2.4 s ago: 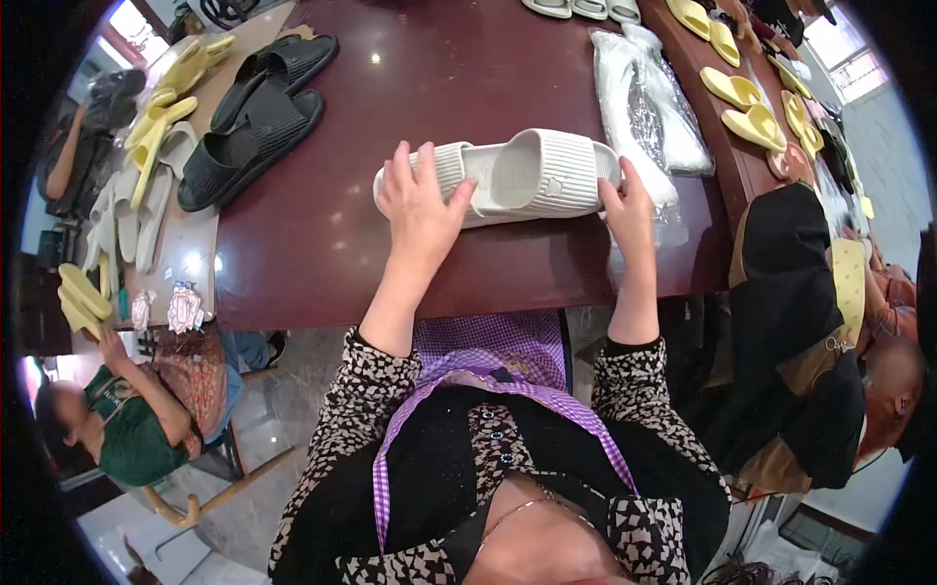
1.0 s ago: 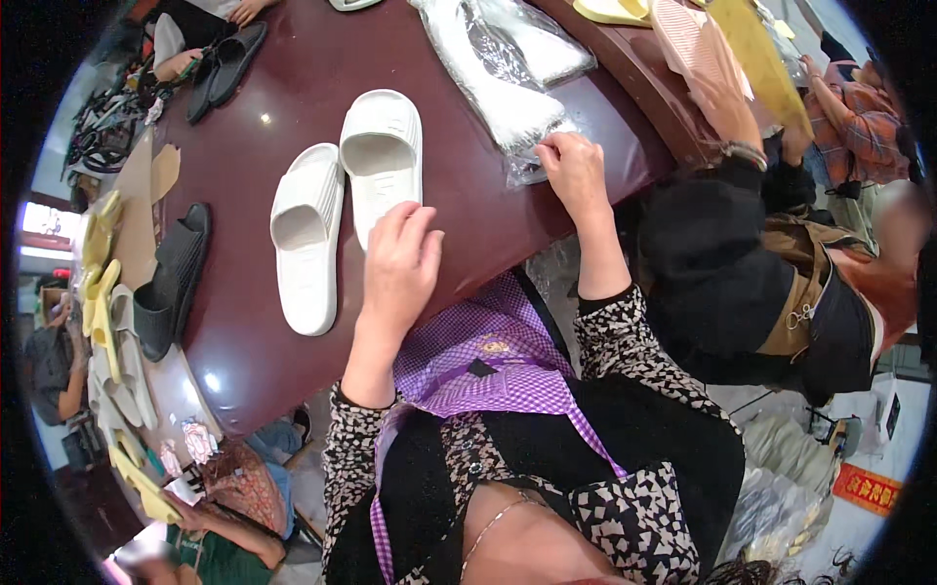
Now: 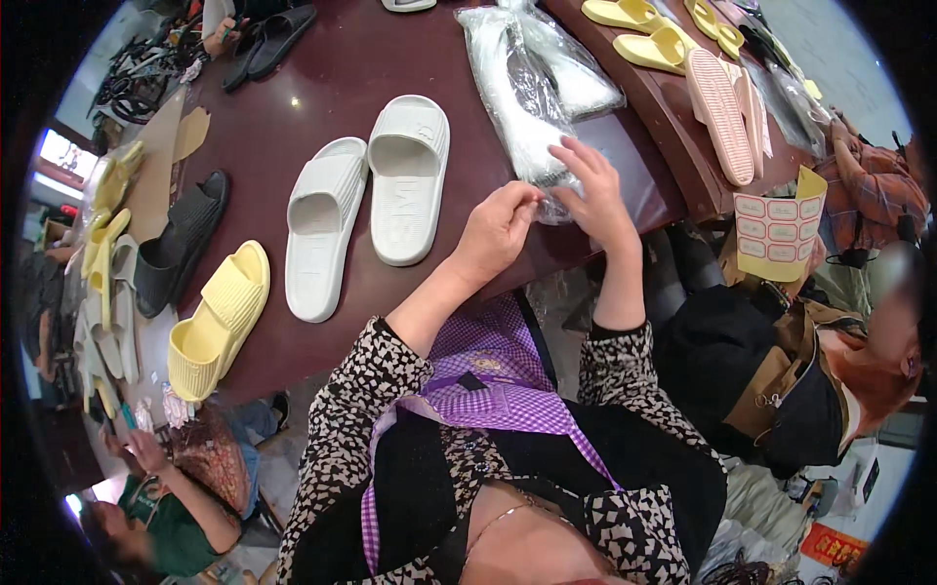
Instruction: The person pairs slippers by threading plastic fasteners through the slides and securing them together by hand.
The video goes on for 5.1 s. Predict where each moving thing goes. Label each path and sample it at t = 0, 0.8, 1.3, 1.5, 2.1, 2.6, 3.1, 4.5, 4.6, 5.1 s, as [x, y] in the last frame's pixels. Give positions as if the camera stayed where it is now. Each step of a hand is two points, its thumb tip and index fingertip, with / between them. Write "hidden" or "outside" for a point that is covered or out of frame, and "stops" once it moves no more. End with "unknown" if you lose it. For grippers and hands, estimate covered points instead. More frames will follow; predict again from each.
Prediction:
thin clear plastic fastener: [537, 197] [449, 349] [405, 285] [397, 252] [441, 242] [424, 312] [395, 228] [416, 133] [400, 139] [368, 153]
left hand: [532, 207]/[537, 200] [342, 343]/[344, 334] [353, 274]/[354, 255] [379, 270]/[383, 244] [419, 328]/[435, 317] [383, 326]/[383, 316] [356, 258]/[353, 254] [392, 194]/[391, 187] stops
right hand: [557, 189]/[550, 160] [553, 166]/[532, 135] [424, 299]/[411, 288] [410, 263]/[403, 247] [442, 172]/[442, 160] [445, 251]/[435, 246] [423, 196]/[423, 193] [432, 92]/[441, 86] [409, 90]/[414, 84] [363, 132]/[354, 130]

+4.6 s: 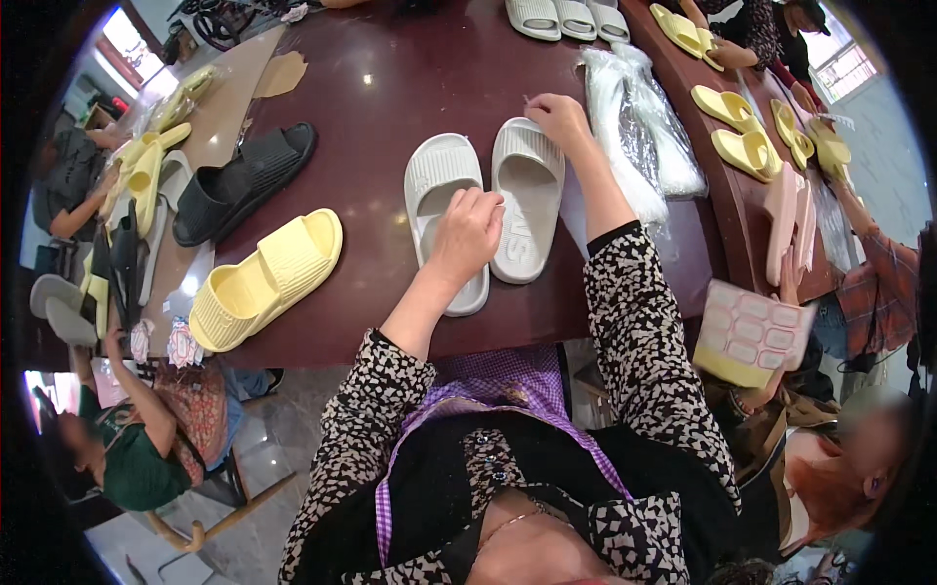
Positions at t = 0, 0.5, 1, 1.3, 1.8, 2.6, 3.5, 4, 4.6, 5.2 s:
light grey ribbed slipper: [444, 216] [444, 216] [444, 216] [444, 216] [444, 216] [444, 216] [444, 216] [444, 216] [653, 113] [716, 120]
light grey ribbed slipper: [526, 199] [526, 199] [526, 199] [526, 199] [526, 199] [526, 199] [526, 199] [518, 249] [711, 149] [760, 179]
yellow ribbed slipper: [239, 303] [239, 303] [239, 303] [239, 303] [239, 303] [239, 303] [239, 303] [239, 303] [339, 214] [401, 198]
yellow ribbed slipper: [290, 262] [290, 262] [290, 262] [290, 262] [290, 262] [290, 262] [290, 262] [290, 262] [422, 224] [490, 223]
thin clear plastic fastener: [511, 158] [477, 160] [476, 134] [489, 139] [488, 149] [487, 158] [487, 152] [485, 160] hidden hidden
left hand: [497, 209]/[498, 202] [495, 206]/[496, 198] [463, 149]/[464, 133] [484, 145]/[487, 145] [477, 150]/[483, 149] [478, 155]/[486, 160] [480, 161]/[485, 155] [334, 268]/[311, 243] [408, 226]/[398, 203] [465, 233]/[457, 210]
right hand: [526, 114]/[530, 110] [471, 137]/[462, 133] [484, 130]/[480, 127] [496, 143]/[492, 135] [499, 154]/[498, 147] [499, 159]/[498, 155] [506, 151]/[506, 145] [491, 237]/[497, 194] [700, 122]/[707, 110] [535, 223]/[539, 201]

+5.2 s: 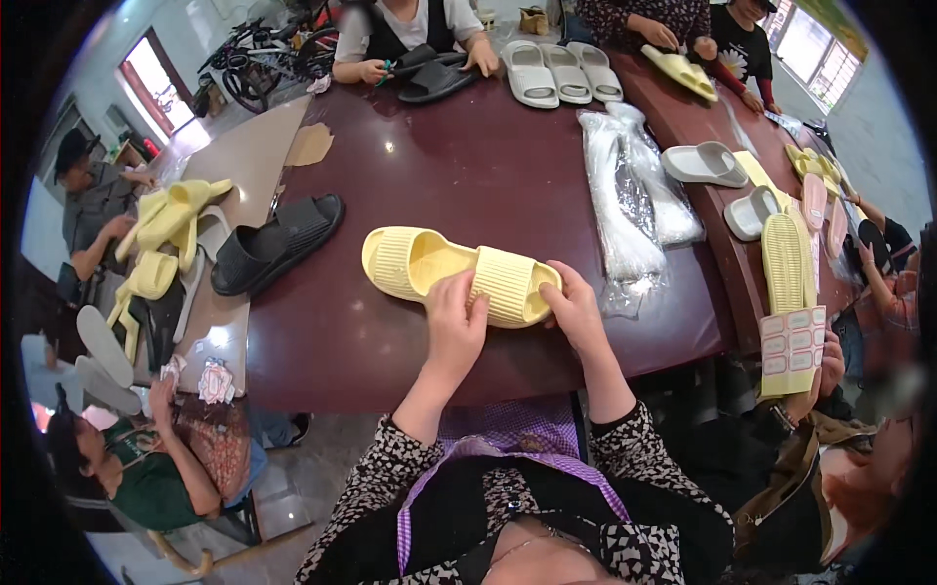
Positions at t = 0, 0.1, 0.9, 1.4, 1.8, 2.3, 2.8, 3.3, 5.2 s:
yellow ribbed slipper: [422, 265] [428, 261] [401, 292] [452, 289] stops
yellow ribbed slipper: [501, 287] [504, 286] [548, 318] [518, 297] stops
thin clear plastic fastener: hidden hidden hidden hidden hidden hidden [634, 283] [644, 296] [488, 375]
left hand: [479, 296]/[472, 276] [455, 302]/[443, 283] [371, 287]/[357, 255] [443, 307]/[439, 284] [519, 342]/[526, 328] unknown
right hand: [543, 285]/[547, 266] [549, 286]/[552, 269] [599, 267]/[593, 237] [582, 267]/[586, 261] [640, 285]/[644, 282] [633, 270]/[635, 272] [636, 284]/[640, 288] [650, 302]/[651, 304] [601, 283]/[595, 264]

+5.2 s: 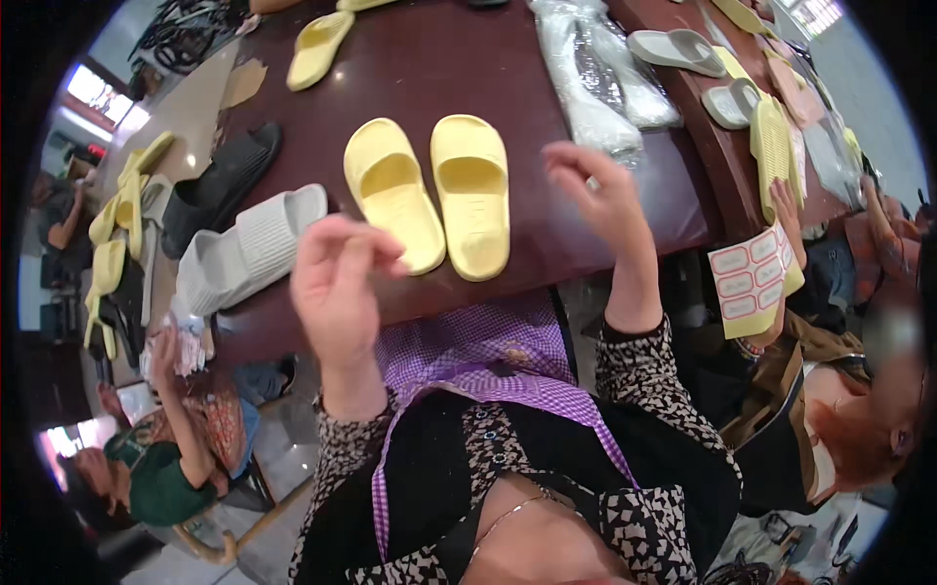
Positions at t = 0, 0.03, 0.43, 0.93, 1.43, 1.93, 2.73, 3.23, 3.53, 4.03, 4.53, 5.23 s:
thin clear plastic fastener: [432, 285] [441, 278] [468, 246] [512, 252] [461, 214] [463, 212] [485, 154] [462, 158] [463, 154] [467, 147] [407, 141] [407, 105]
left hand: [358, 236]/[355, 224] [371, 231]/[369, 219] [434, 214]/[435, 196] [449, 285]/[446, 278] [435, 242]/[431, 240] [447, 261]/[444, 268] [480, 239]/[480, 242] [441, 260]/[439, 265] [445, 233]/[440, 233] [445, 225]/[441, 226] [404, 181]/[403, 174] [393, 137]/[397, 123]
right hand: [563, 168]/[554, 147] [546, 190]/[536, 169] [478, 243]/[478, 244] [553, 171]/[558, 178] [494, 192]/[508, 197] [485, 185]/[486, 175] [487, 111]/[497, 113] [476, 110]/[481, 108] [476, 109]/[482, 107] [482, 108]/[487, 106] [419, 99]/[418, 91] [424, 108]/[425, 103]

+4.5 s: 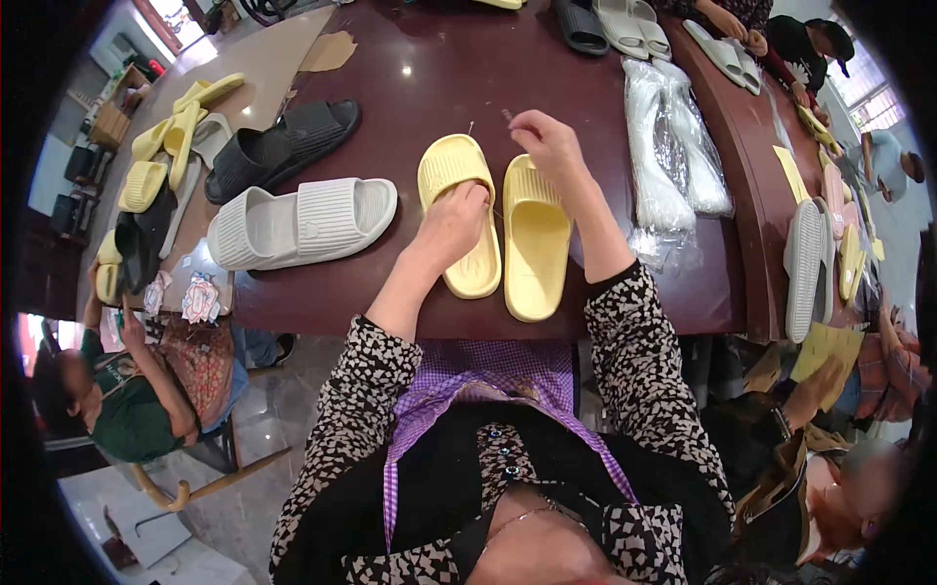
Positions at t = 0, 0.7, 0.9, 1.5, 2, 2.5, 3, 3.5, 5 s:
yellow ribbed slipper: [458, 214] [458, 214] [458, 214] [458, 214] [458, 214] [458, 214] [458, 214] [458, 214] [718, 108]
yellow ribbed slipper: [537, 237] [537, 237] [537, 237] [537, 237] [537, 237] [537, 237] [537, 237] [525, 232] [746, 166]
light grey ribbed slipper: [259, 231] [259, 231] [259, 231] [259, 231] [259, 231] [259, 231] [259, 231] [259, 231] [309, 202]
light grey ribbed slipper: [332, 218] [332, 218] [332, 218] [332, 218] [332, 218] [332, 218] [332, 218] [332, 218] [392, 203]
thin clear plastic fastener: [493, 168] [505, 135] [514, 133] [515, 138] [529, 142] [524, 148] [525, 152] [513, 149] hidden
left hand: [482, 206]/[483, 200] [488, 162]/[494, 150] [498, 134]/[507, 128] [502, 150]/[500, 147] [512, 144]/[517, 144] [515, 143]/[517, 143] [516, 147]/[520, 149] [415, 197]/[411, 177] [357, 230]/[350, 206]
right hand: [517, 132]/[516, 124] [518, 143]/[520, 138] [522, 141]/[530, 136] [535, 147]/[538, 142] [541, 147]/[541, 144] [536, 159]/[536, 160] [534, 155]/[534, 155] [517, 226]/[525, 217] [741, 129]/[746, 138]

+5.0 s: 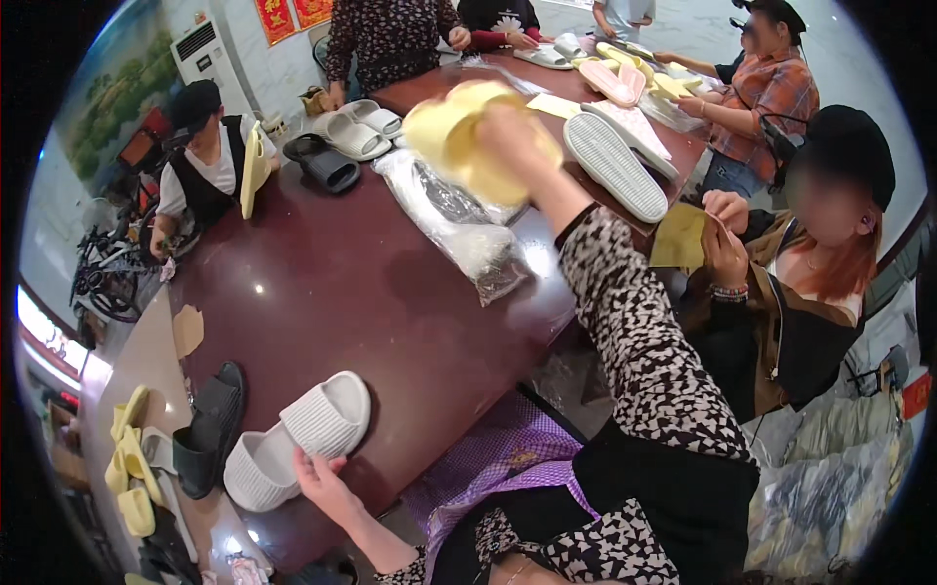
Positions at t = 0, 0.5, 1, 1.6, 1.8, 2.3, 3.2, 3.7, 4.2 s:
yellow ribbed slipper: [451, 135] [528, 104] stops
yellow ribbed slipper: [507, 146] [566, 104] stops
light grey ribbed slipper: [269, 465] [305, 415] [328, 383] [290, 418] [284, 433] [352, 414] [354, 397] stops
light grey ribbed slipper: [322, 420] [360, 357] [392, 342] [380, 393] [418, 356] [424, 374] stops
left hand: [316, 457]/[297, 445] [361, 410]/[339, 390] [362, 442]/[351, 431] [305, 430]/[311, 419] [285, 446]/[276, 433] [327, 427]/[295, 414] [434, 378]/[419, 353] [514, 296]/[515, 279] [500, 290]/[501, 283]
right hand: [471, 135]/[481, 135] [414, 374]/[404, 350] [434, 344]/[426, 343] [446, 399]/[434, 373] [477, 338]/[468, 327] [406, 279]/[402, 282] [508, 271]/[513, 272] [529, 282]/[539, 286] [521, 287]/[519, 284]

